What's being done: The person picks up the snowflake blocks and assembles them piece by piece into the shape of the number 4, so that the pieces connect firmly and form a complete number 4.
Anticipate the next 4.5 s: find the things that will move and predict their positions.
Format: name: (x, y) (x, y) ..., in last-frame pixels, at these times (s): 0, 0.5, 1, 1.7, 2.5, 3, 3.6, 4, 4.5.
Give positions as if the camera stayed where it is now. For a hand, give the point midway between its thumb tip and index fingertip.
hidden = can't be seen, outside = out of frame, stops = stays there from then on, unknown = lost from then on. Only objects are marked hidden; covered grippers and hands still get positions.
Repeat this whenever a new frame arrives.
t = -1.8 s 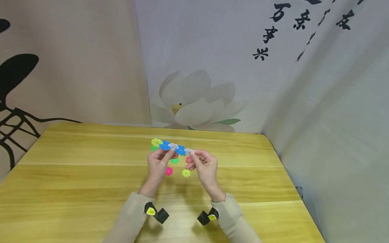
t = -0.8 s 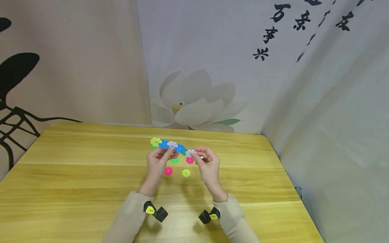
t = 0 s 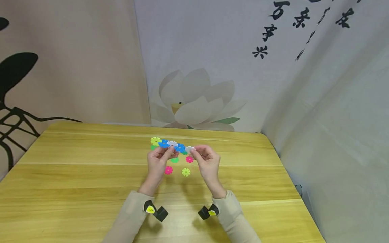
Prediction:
white snowflake block: (190, 150) (188, 150) (189, 153) (182, 142) (182, 141) (181, 142) (182, 144) (183, 145) (184, 147)
pink snowflake block: (202, 168) (202, 168) (202, 168) (202, 168) (204, 168) (203, 168) (196, 153) (192, 149) (192, 149)
right hand: (189, 150) (186, 150) (187, 154) (194, 156) (200, 169) (200, 169) (194, 153) (190, 150) (191, 150)

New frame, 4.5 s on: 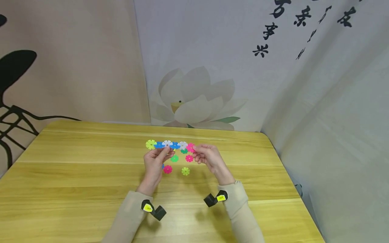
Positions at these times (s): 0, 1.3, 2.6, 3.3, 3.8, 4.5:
multicolored snowflake block chain: (167, 144) (160, 146) (162, 143) (153, 145) stops
white snowflake block: (183, 146) (175, 152) (177, 153) (171, 147) stops
pink snowflake block: (191, 148) (182, 155) (182, 159) (179, 149) stops
left hand: (166, 147) (170, 153) (173, 154) (167, 149) stops
right hand: (190, 149) (181, 157) (180, 159) (198, 149) (200, 155) (203, 156)

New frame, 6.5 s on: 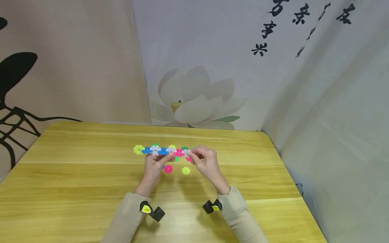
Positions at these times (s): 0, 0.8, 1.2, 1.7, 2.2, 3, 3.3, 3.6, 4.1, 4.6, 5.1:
multicolored snowflake block chain: (155, 150) (160, 133) (161, 123) (161, 120) (160, 124) (169, 128) (169, 128) (169, 127) (174, 130) (176, 132) (178, 136)
white snowflake block: (171, 152) (173, 144) (169, 136) (166, 134) (158, 138) (160, 140) (160, 139) (161, 138) (164, 141) (166, 143) (168, 145)
pink snowflake block: (179, 153) (179, 150) (174, 144) (169, 142) (158, 146) (156, 146) (156, 145) (157, 144) (160, 147) (163, 149) (164, 150)
white snowflake block: (187, 153) (185, 155) (177, 149) (171, 148) (157, 152) (150, 149) (150, 149) (151, 149) (155, 150) (157, 153) (157, 154)
light green snowflake block: (194, 150) (194, 150) (194, 150) (194, 150) (194, 150) (195, 150) (196, 153) (187, 156) (172, 154) (167, 155) (167, 155)
left hand: (168, 153) (170, 150) (171, 150) (166, 149) (153, 152) (147, 151) (147, 149) (149, 150) (151, 151) (154, 154) (154, 155)
right hand: (185, 155) (182, 156) (176, 152) (173, 155) (190, 150) (192, 152) (194, 151) (185, 154) (169, 152) (165, 155) (166, 155)

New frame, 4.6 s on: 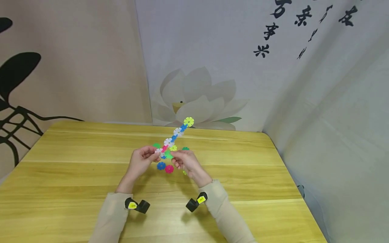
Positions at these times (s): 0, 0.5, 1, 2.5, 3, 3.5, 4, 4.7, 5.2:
multicolored snowflake block chain: (178, 132) (180, 136) (183, 139) (181, 134) (180, 134) (181, 133) (183, 134) (184, 135) (177, 127)
white snowflake block: (159, 153) (160, 154) (161, 155) (159, 152) (159, 152) (159, 152) (160, 151) (160, 150) (156, 145)
light green snowflake block: (169, 155) (169, 155) (171, 156) (168, 151) (169, 152) (169, 152) (169, 152) (168, 151) (163, 145)
pink snowflake block: (191, 158) (191, 158) (191, 158) (191, 158) (192, 157) (185, 154) (178, 153) (176, 151) (172, 145)
left hand: (156, 153) (156, 154) (157, 155) (156, 151) (156, 152) (156, 151) (157, 152) (158, 150) (153, 146)
right hand: (167, 154) (168, 155) (169, 156) (188, 157) (189, 159) (184, 153) (177, 152) (174, 151) (180, 155)

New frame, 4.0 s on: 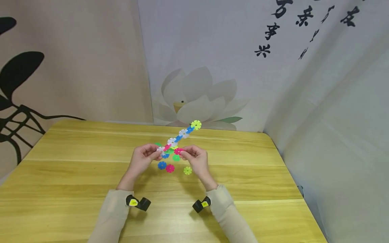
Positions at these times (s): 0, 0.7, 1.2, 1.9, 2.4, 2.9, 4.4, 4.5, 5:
multicolored snowflake block chain: (184, 134) (184, 134) (178, 126) (177, 125) (179, 128) (182, 133) (183, 140) stops
white snowflake block: (172, 142) (173, 142) (167, 136) (167, 135) (168, 137) (170, 141) stops
pink snowflake block: (167, 147) (168, 146) (162, 141) (162, 141) (163, 142) (165, 146) (164, 144) stops
white snowflake block: (160, 151) (161, 149) (156, 145) (156, 144) (157, 145) (159, 149) (157, 143) stops
light green snowflake block: (170, 151) (170, 151) (165, 145) (164, 144) (165, 146) (167, 150) (166, 149) stops
pink snowflake block: (179, 152) (177, 151) (173, 144) (172, 144) (173, 145) (175, 149) (173, 148) (172, 148) (170, 150)
yellow snowflake block: (188, 170) (188, 170) (188, 170) (186, 168) (185, 161) (185, 152) (179, 149) (178, 149) (177, 153)
left hand: (158, 151) (159, 149) (154, 145) (154, 144) (155, 145) (156, 148) (159, 146) (161, 146) (167, 152)
right hand: (178, 151) (175, 150) (181, 154) (183, 169) (183, 161) (183, 153) (178, 151) stops

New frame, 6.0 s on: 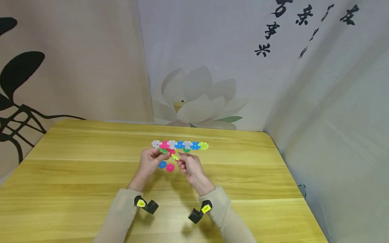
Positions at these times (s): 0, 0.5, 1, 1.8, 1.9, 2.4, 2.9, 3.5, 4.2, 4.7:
multicolored snowflake block chain: (187, 145) (178, 128) (175, 124) (173, 123) (173, 123) (176, 124) (176, 125) (176, 125) (173, 121) (167, 119)
white snowflake block: (172, 144) (164, 133) (161, 130) (159, 130) (159, 130) (162, 130) (162, 130) (163, 132) (161, 130) (155, 128)
pink snowflake block: (164, 145) (156, 137) (154, 135) (152, 134) (152, 134) (155, 135) (155, 134) (156, 137) (155, 136) (149, 134)
white snowflake block: (156, 144) (149, 139) (147, 137) (145, 137) (145, 137) (147, 137) (148, 136) (149, 140) (148, 140) (142, 139)
light green snowflake block: (163, 151) (157, 142) (155, 140) (153, 140) (154, 140) (156, 140) (156, 139) (157, 142) (156, 141) (151, 139)
pink snowflake block: (170, 152) (165, 142) (163, 140) (161, 139) (162, 139) (164, 140) (165, 139) (166, 141) (165, 140) (160, 137)
yellow snowflake block: (175, 157) (173, 145) (171, 141) (170, 140) (170, 140) (172, 142) (172, 142) (173, 145) (172, 141) (168, 138)
dark green snowflake block: (187, 151) (187, 151) (186, 148) (189, 150) (189, 148) (185, 143) (178, 140) (179, 145) (179, 139) (173, 137)
left hand: (166, 153) (161, 146) (159, 143) (159, 142) (158, 142) (160, 143) (160, 142) (163, 144) (161, 141) (157, 139)
right hand: (174, 155) (181, 147) (180, 149) (185, 152) (185, 151) (183, 144) (178, 142) (178, 145) (178, 139) (177, 144)

